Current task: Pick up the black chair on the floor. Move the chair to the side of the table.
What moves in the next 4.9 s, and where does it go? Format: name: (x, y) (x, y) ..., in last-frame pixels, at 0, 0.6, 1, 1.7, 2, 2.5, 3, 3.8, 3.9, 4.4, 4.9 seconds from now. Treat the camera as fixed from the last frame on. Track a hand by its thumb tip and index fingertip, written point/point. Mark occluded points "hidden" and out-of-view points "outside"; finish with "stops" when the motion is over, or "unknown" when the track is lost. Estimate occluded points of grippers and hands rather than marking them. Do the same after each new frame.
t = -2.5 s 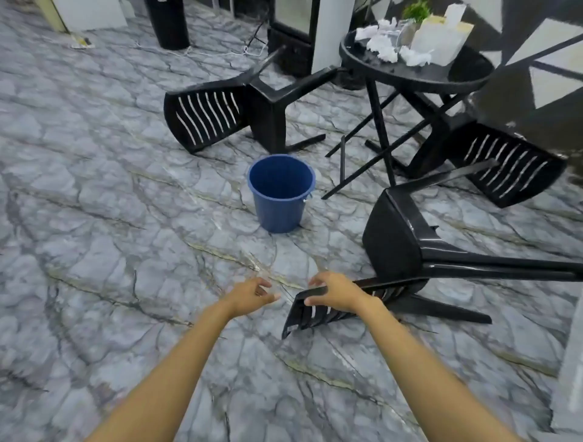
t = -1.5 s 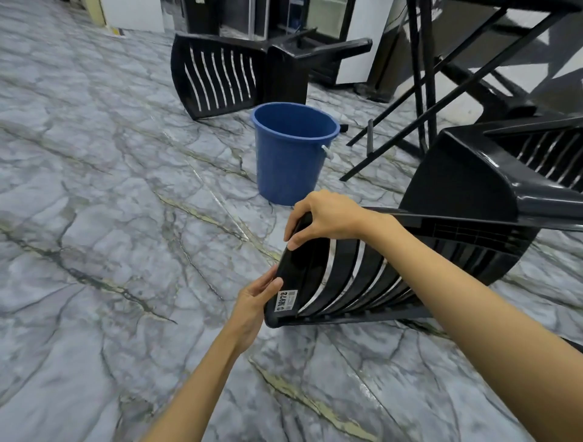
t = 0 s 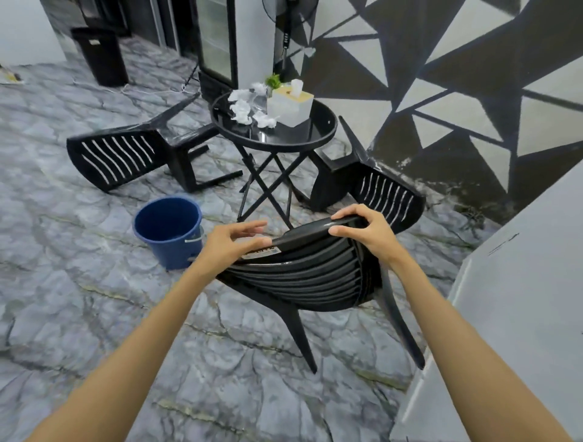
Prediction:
black plastic chair: (310, 273) (361, 264) (382, 265) (371, 257) (351, 258) (318, 250) (321, 248) (325, 254) (360, 211) stops
left hand: (271, 239)/(270, 220) (298, 250)/(294, 242) (339, 234)/(330, 228) (344, 219)/(331, 216) (329, 223)/(314, 220) (275, 231)/(280, 222) (295, 226)/(294, 219) (351, 217)/(333, 210) (377, 202)/(358, 196) (454, 193)/(436, 193) (471, 177)/(457, 175)
right hand: (328, 230)/(333, 219) (444, 236)/(445, 223) (487, 238)/(497, 232) (479, 226)/(481, 217) (450, 234)/(464, 224) (422, 214)/(417, 210) (432, 206)/(423, 204) (430, 226)/(430, 218) (430, 224)/(421, 216) (470, 202)/(472, 205) (482, 180)/(484, 182)

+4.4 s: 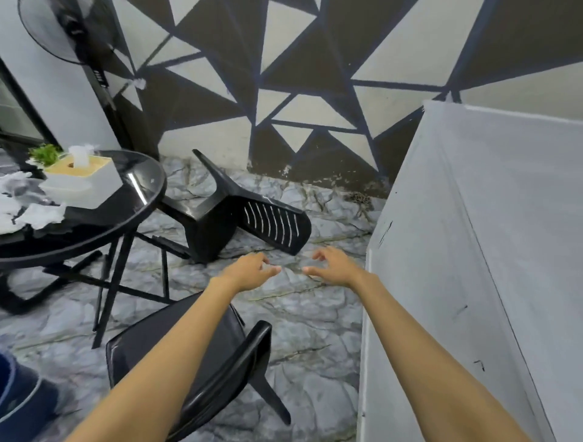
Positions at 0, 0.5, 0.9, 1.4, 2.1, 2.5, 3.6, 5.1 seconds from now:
black plastic chair: (232, 214) (232, 214) (232, 214) (232, 214) (232, 214) (232, 214) (232, 214) (212, 165)
left hand: (281, 266)/(268, 263) (313, 211)/(301, 210) (314, 195)/(303, 196) (282, 164)/(271, 169) (270, 157)/(263, 171) (290, 174)/(287, 188) (308, 218)/(305, 222) (263, 120)/(260, 119)
right hand: (302, 269)/(312, 261) (324, 210)/(330, 207) (320, 197)/(324, 195) (290, 164)/(293, 165) (270, 157)/(260, 160) (286, 173)/(275, 180) (311, 212)/(309, 219) (255, 109)/(252, 112)

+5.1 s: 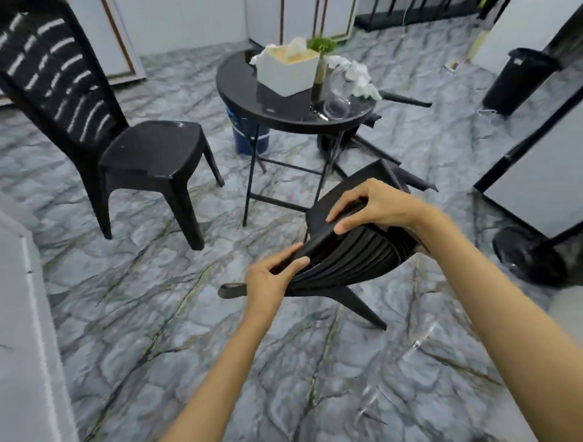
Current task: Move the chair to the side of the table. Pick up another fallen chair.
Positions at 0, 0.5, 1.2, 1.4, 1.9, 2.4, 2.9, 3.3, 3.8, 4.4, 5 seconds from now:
black plastic chair: (355, 237) (396, 225) (432, 222) (438, 225) (451, 226) (444, 232) (445, 234) (448, 217) stops
left hand: (308, 259)/(304, 243) (462, 221)/(437, 204) (536, 202)/(496, 200) (540, 197)/(512, 191) (552, 191)/(551, 179) (541, 183)/(545, 172) outside/(544, 177) (532, 139)/(511, 142) (273, 161)/(239, 176) (78, 171)/(59, 195) outside
right hand: (332, 231)/(327, 221) (499, 185)/(489, 173) outside outside outside outside outside outside/(582, 156) (307, 153)/(309, 150) (98, 164)/(123, 163) outside

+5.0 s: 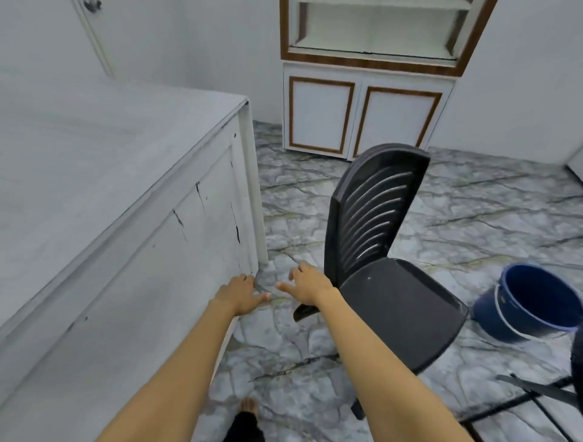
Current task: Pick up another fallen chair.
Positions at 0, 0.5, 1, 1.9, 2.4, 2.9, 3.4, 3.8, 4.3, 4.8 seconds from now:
left hand: (272, 292)/(254, 283) (275, 200)/(266, 196) (306, 159)/(301, 158) (401, 135)/(395, 140) (485, 138)/(481, 144) outside outside outside outside outside
right hand: (276, 283)/(292, 273) (277, 195)/(292, 198) (312, 150)/(326, 160) (414, 139)/(418, 154) (497, 147)/(499, 163) outside outside outside outside outside

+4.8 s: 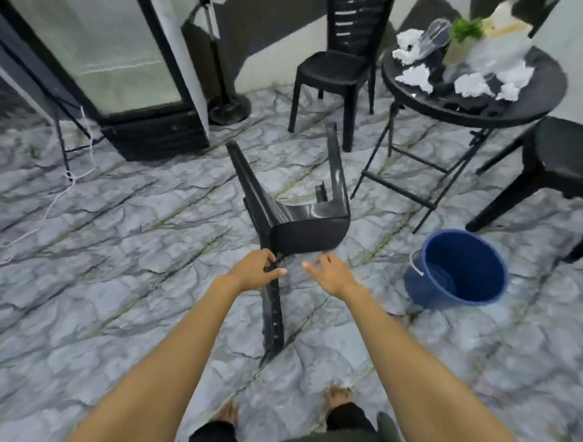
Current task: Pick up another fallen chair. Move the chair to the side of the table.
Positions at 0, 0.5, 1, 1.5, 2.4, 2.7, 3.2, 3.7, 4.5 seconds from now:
black plastic chair: (282, 232) (282, 232) (287, 236) (297, 233) (282, 185) (279, 165) (269, 138) (254, 125) (254, 119)
left hand: (285, 268)/(274, 261) (266, 328)/(266, 308) (264, 361)/(276, 342) (266, 357)/(276, 350) (207, 202)/(225, 190) (186, 121)/(208, 115) (170, 41)/(191, 41) (171, 10)/(187, 11) (180, 6)/(184, 1)
right hand: (303, 263)/(314, 265) (289, 338)/(296, 343) (264, 362)/(274, 355) (256, 361)/(265, 350) (198, 211)/(215, 205) (179, 135)/(203, 136) (157, 49)/(182, 58) (165, 49)/(177, 54) (180, 46)/(192, 54)

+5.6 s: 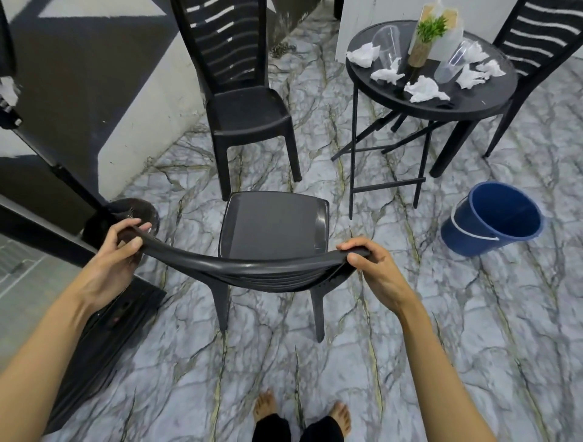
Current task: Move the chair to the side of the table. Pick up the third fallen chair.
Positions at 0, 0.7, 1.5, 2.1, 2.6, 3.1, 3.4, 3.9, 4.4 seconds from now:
black plastic chair: (271, 248) (334, 274) (454, 232) (468, 223) (472, 212) (469, 215) (366, 209) stops
left hand: (144, 239)/(141, 220) (226, 276)/(227, 255) (362, 194)/(345, 181) (398, 201)/(399, 189) (390, 181)/(372, 166) (408, 179)/(383, 171) (539, 162)/(522, 150) outside outside
right hand: (349, 256)/(343, 250) (428, 296)/(436, 277) (552, 266)/(547, 255) (573, 243)/outside outside/(567, 222) (569, 226)/(562, 208) outside outside outside

